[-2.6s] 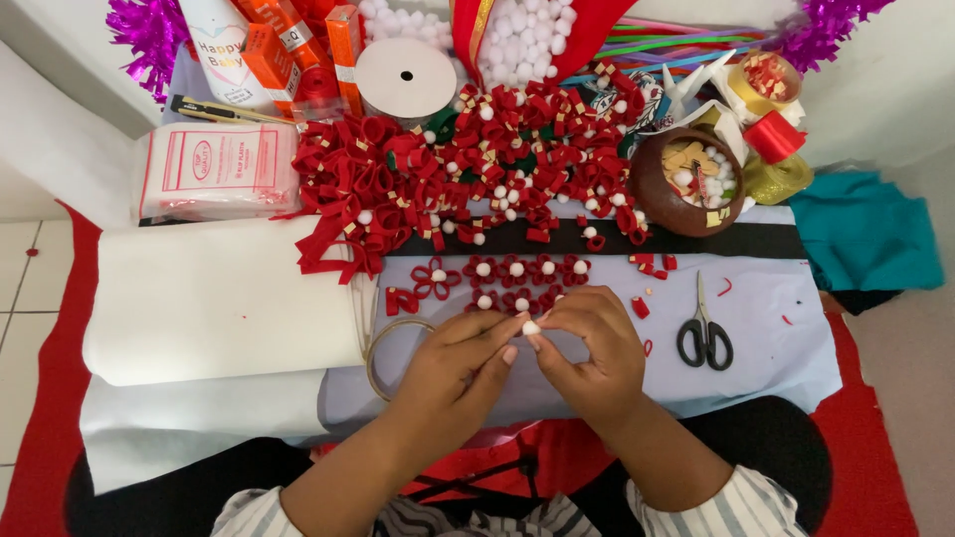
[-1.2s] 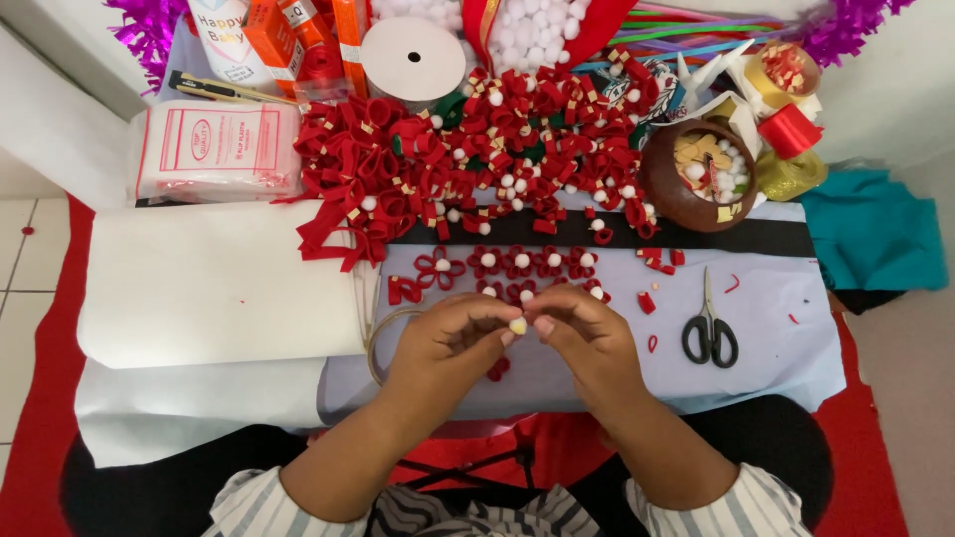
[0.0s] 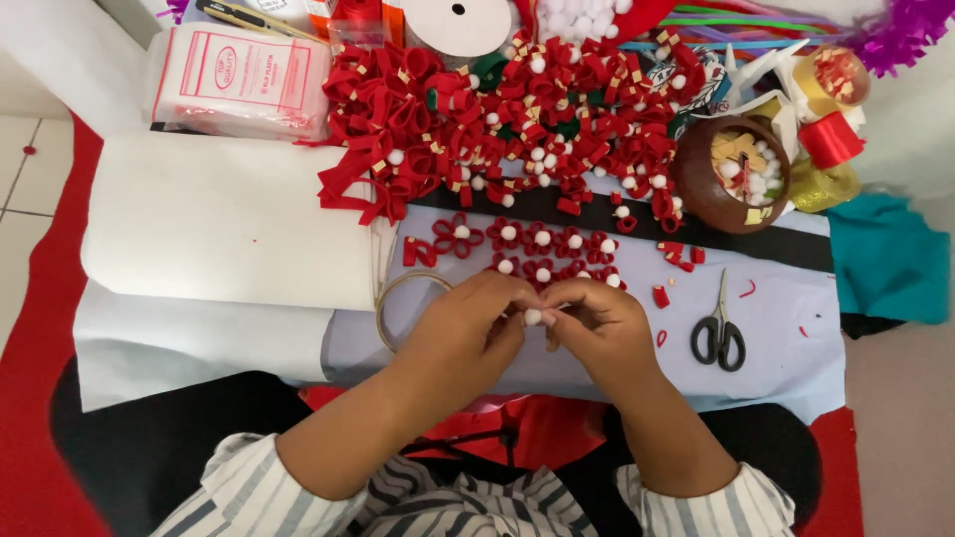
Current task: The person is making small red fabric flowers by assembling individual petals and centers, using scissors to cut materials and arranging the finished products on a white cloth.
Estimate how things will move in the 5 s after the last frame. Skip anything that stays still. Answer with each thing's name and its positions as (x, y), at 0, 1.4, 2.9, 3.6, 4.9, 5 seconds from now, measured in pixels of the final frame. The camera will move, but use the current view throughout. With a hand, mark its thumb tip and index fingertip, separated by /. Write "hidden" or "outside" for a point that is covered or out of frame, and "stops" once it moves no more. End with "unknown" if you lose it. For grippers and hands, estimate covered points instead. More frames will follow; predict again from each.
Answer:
white pom-pom: (533, 316) (517, 320) (517, 318) (510, 324) hidden hidden
left hand: (519, 316)/(537, 305) (492, 364)/(504, 296) (475, 358)/(499, 290) (472, 335)/(499, 291) stops
right hand: (543, 315)/(543, 312) (521, 323)/(514, 311) (526, 326)/(518, 313) (516, 329)/(507, 321) (511, 341)/(500, 342) (509, 341)/(498, 342)

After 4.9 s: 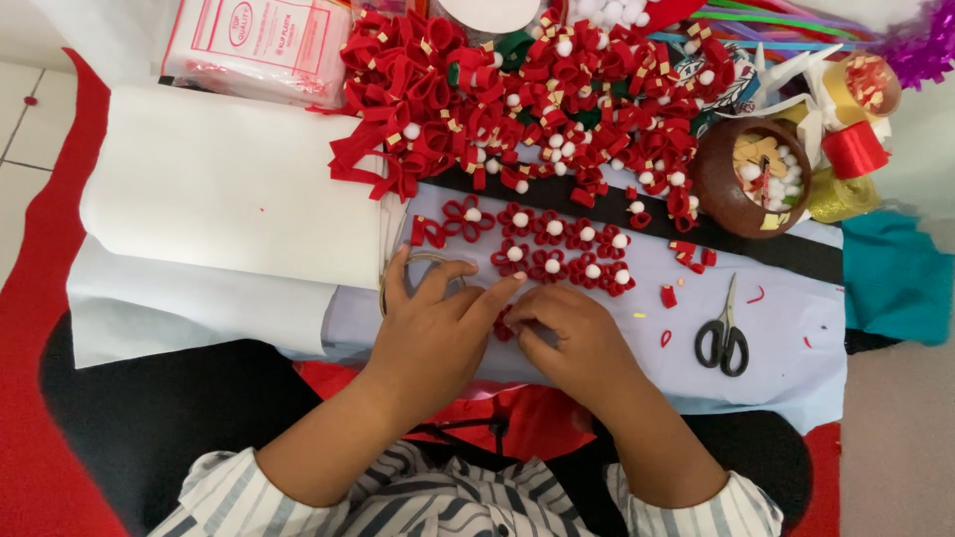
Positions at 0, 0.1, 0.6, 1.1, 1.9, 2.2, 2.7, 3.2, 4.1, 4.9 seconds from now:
left hand: (487, 313)/(517, 274) (486, 313)/(518, 275) (487, 313)/(517, 274) (488, 312)/(519, 273) (494, 339)/(521, 279) (493, 334)/(523, 277) (490, 336)/(520, 277) (498, 343)/(521, 279) (488, 326)/(519, 277) (486, 320)/(518, 282)
right hand: (522, 325)/(512, 326) (521, 325)/(509, 325) (521, 323)/(506, 328) (520, 324)/(507, 329) (528, 341)/(517, 301) (528, 339)/(521, 305) (530, 333)/(523, 305) (531, 337)/(523, 301) (526, 323)/(515, 318) (532, 321)/(523, 301)

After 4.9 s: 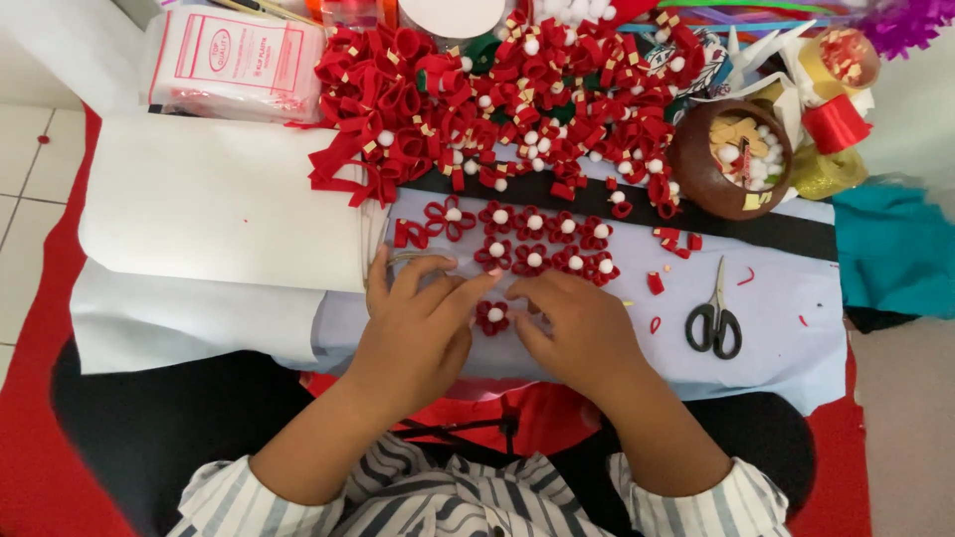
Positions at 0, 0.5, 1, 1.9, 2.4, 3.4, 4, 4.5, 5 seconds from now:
white pom-pom: (495, 315) (516, 305) (642, 239) (634, 226) stops
red fabric flower: (492, 316) (511, 306) (637, 240) (630, 228) stops
left hand: (469, 313)/(495, 274) (432, 291)/(469, 277) (446, 284)/(475, 286) (448, 301)/(471, 276) (455, 306)/(471, 284) (452, 303)/(466, 285) (449, 297)/(467, 283) stops
right hand: (516, 312)/(507, 294) (516, 318)/(521, 303) (647, 249)/(648, 237) (782, 257)/(791, 235) (720, 304)/(721, 295) (684, 105)/(680, 110) (641, 126)/(636, 111) (659, 136)/(661, 116) (703, 106)/(709, 87)

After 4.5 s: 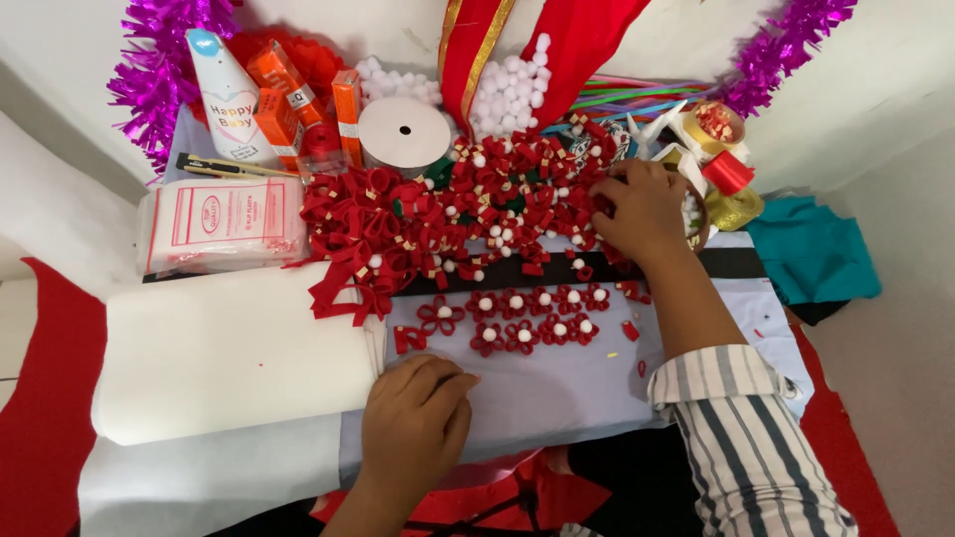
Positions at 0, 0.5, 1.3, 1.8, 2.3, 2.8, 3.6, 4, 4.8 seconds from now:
red fabric petal: hidden hidden (631, 170) (634, 184) (633, 193) (614, 174) hidden hidden hidden
right hand: (597, 215)/(594, 198) (625, 191)/(625, 176) (639, 174)/(640, 162) (653, 193)/(646, 184) (645, 206)/(627, 176) (628, 183)/(622, 167) (587, 184)/(598, 186) (617, 161)/(627, 161) (584, 192)/(576, 190)

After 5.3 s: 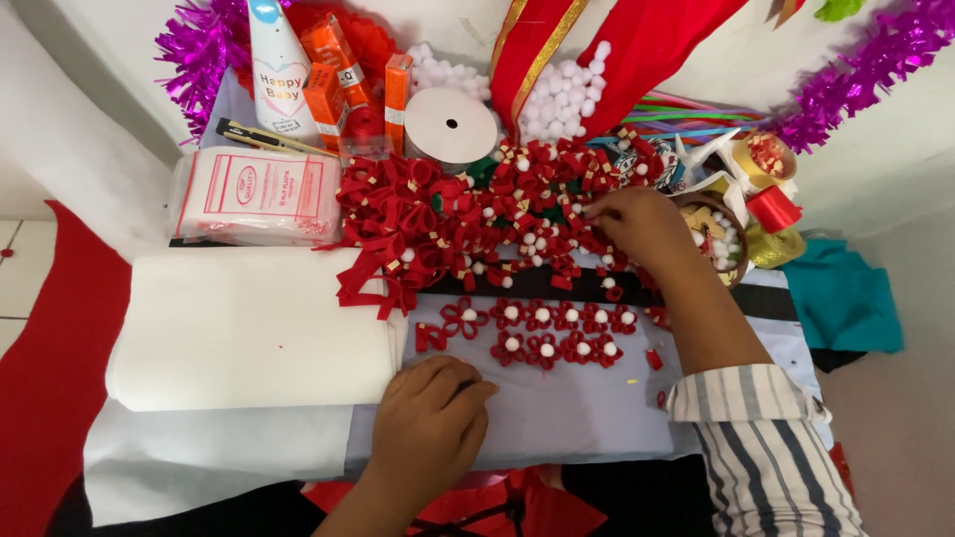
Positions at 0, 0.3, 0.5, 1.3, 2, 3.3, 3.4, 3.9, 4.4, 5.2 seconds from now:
red fabric petal loop: hidden hidden hidden (602, 199) (584, 330) (564, 415) (566, 417) (552, 417) (550, 422) (545, 426)
left hand: (483, 403)/(491, 390) (483, 407)/(492, 393) (483, 409)/(491, 397) (484, 410)/(489, 396) (483, 419)/(493, 407) (536, 438)/(539, 405) (538, 439)/(540, 404) (538, 440)/(545, 396) (531, 443)/(544, 398) (534, 444)/(543, 416)
right hand: (603, 222)/(592, 213) (603, 230)/(584, 214) (609, 217)/(592, 210) (617, 205)/(602, 203) (585, 340)/(586, 330) (572, 432)/(564, 409) (569, 432)/(567, 415) (553, 422)/(564, 422) (567, 434)/(553, 425) (556, 441)/(550, 426)

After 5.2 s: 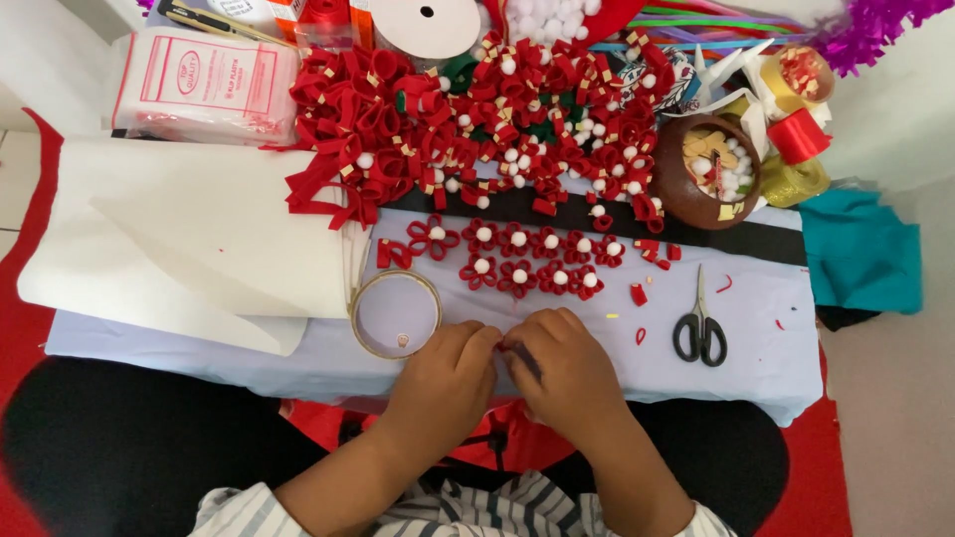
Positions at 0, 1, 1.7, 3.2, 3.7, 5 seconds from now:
red fabric petal with gold tab: (642, 245) (642, 245) (642, 245) (649, 244) (563, 291) (501, 316)
left hand: (488, 361)/(497, 332) (491, 359)/(498, 325) (489, 366)/(501, 328) (489, 383)/(508, 355) (480, 394)/(505, 385) (470, 326)/(470, 314)
right hand: (513, 362)/(508, 345) (500, 358)/(507, 311) (522, 371)/(522, 314) (652, 271)/(654, 255) (566, 307)/(569, 291) (520, 323)/(512, 313)

